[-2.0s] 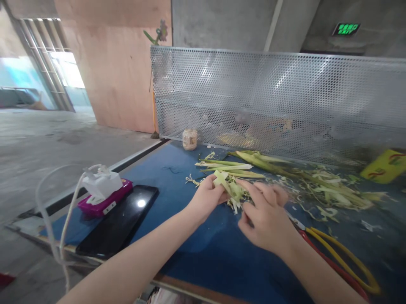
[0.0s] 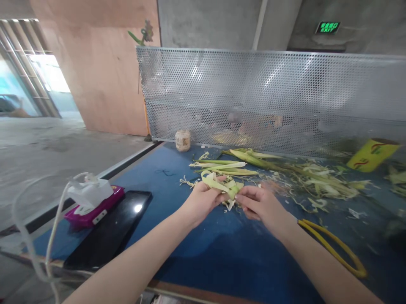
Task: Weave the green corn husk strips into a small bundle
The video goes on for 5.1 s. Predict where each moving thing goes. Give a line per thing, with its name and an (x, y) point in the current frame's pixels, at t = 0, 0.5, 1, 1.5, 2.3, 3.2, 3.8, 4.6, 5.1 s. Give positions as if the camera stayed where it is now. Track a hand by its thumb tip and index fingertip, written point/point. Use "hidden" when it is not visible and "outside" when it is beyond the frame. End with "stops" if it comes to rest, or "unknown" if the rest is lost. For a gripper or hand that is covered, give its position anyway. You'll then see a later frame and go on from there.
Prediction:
knotted green corn husk strips: (230, 187) (226, 174) (231, 192) (239, 197) (226, 179) (230, 185) (232, 185) stops
left hand: (224, 185)/(229, 177) (217, 175)/(223, 171) (232, 196)/(237, 178) (239, 196)/(247, 188) (219, 176)/(225, 172) (238, 193)/(223, 169) (236, 188)/(233, 172) (238, 193)/(233, 172) (226, 177)/(217, 162)
right hand: (234, 194)/(240, 199) (258, 178)/(267, 189) (240, 192)/(240, 189) (247, 188)/(248, 193) (244, 193)/(252, 204) (232, 200)/(231, 208) (246, 189)/(246, 187) (246, 189)/(245, 189) (237, 194)/(231, 187)

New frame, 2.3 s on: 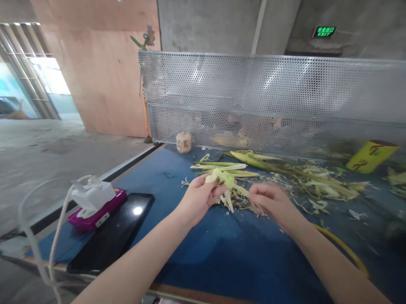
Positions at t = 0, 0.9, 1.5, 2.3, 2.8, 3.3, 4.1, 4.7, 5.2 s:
knotted green corn husk strips: (228, 181) (233, 187) (235, 187) (235, 188) (237, 189) (236, 194) (240, 195) (244, 186) (238, 189)
left hand: (221, 178)/(228, 174) (241, 195)/(225, 172) (239, 190)/(235, 174) (240, 195)/(235, 174) (229, 180)/(219, 165) (233, 186)/(228, 170) (243, 206)/(227, 176) (232, 187)/(207, 157) (239, 194)/(202, 159)
right hand: (246, 195)/(255, 205) (235, 202)/(233, 210) (249, 191)/(249, 189) (248, 191)/(247, 191) (240, 196)/(233, 189) (240, 189)/(238, 193) (253, 179)/(255, 181) (247, 187)/(245, 175) (247, 190)/(242, 177)

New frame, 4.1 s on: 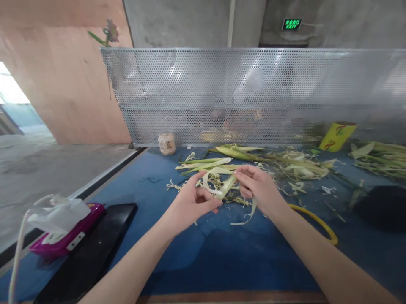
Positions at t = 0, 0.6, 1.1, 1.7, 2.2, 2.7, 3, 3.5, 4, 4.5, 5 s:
knotted green corn husk strips: (222, 191) (224, 182) (218, 185) (217, 189) (220, 195) (221, 186) (223, 191) (221, 190) (214, 196) (213, 187) (213, 187)
left hand: (224, 202)/(210, 174) (212, 185)/(186, 158) (220, 191)/(181, 160) (210, 181)/(180, 158) (216, 185)/(191, 157) (219, 188)/(190, 165) (226, 201)/(192, 165) (223, 195)/(185, 162) (224, 197)/(193, 158) (210, 180)/(180, 156) (205, 180)/(188, 161)
right hand: (233, 173)/(236, 174) (227, 182)/(225, 170) (227, 185)/(222, 173) (222, 190)/(217, 181) (220, 190)/(213, 191) (227, 184)/(219, 173) (219, 192)/(220, 192) (224, 192)/(218, 177) (221, 199)/(219, 167) (224, 193)/(221, 165) (224, 195)/(219, 167)

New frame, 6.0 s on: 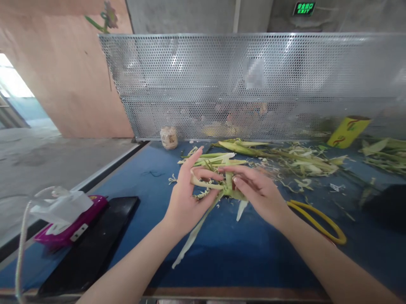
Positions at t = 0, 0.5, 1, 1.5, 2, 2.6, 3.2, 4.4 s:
knotted green corn husk strips: (227, 188) (233, 192) (234, 193) (226, 183) (229, 179) (227, 183) (229, 180) (228, 185)
left hand: (217, 188)/(200, 148) (228, 192)/(206, 153) (233, 196)/(217, 161) (224, 188)/(204, 154) (220, 179)/(200, 154) (222, 186)/(207, 157) (219, 182)/(204, 159) (212, 176)/(196, 150)
right hand: (233, 180)/(221, 169) (240, 175)/(236, 170) (247, 166)/(242, 162) (230, 184)/(232, 158) (234, 179)/(239, 158) (226, 185)/(227, 169) (234, 173)/(234, 166) (226, 185)/(228, 170)

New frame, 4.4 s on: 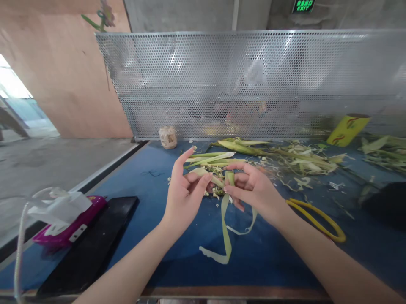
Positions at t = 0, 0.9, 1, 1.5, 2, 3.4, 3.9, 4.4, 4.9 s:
knotted green corn husk strips: (227, 185) (215, 186) (215, 186) (217, 189) (223, 187) (226, 180) stops
left hand: (211, 176)/(194, 150) (223, 189)/(200, 152) (222, 187)/(200, 151) (210, 175)/(189, 150) (214, 179)/(193, 149) (220, 182)/(185, 160) (224, 192)/(199, 159) (222, 176)/(198, 152) (217, 174)/(187, 149)
right hand: (225, 184)/(227, 170) (229, 188)/(236, 145) (230, 185)/(240, 141) (223, 181)/(221, 183) (219, 186)/(223, 197) (223, 182)/(220, 186) (226, 177)/(226, 183) (224, 177)/(213, 178) (231, 175)/(219, 170)

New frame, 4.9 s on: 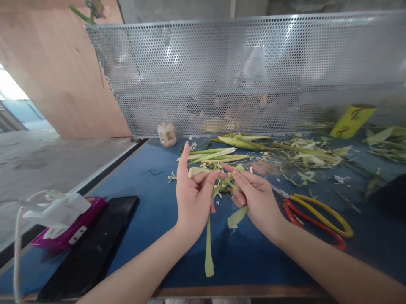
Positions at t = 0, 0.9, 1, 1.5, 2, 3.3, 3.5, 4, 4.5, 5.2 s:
knotted green corn husk strips: (227, 180) (227, 181) (227, 183) (228, 181) (224, 180) (228, 191) (228, 194) (225, 189) (215, 180) (224, 184)
left hand: (218, 171)/(186, 146) (232, 184)/(207, 154) (232, 185)/(204, 155) (223, 180)/(197, 150) (218, 174)/(190, 145) (235, 195)/(216, 161) (238, 198)/(220, 163) (236, 192)/(215, 162) (212, 169)/(200, 154) (220, 182)/(196, 152)
right hand: (233, 172)/(221, 167) (228, 176)/(222, 156) (228, 175)/(221, 158) (226, 178)/(218, 172) (229, 174)/(216, 181) (230, 175)/(222, 185) (229, 176)/(222, 186) (228, 176)/(216, 178) (220, 186)/(212, 177) (220, 189)/(218, 185)

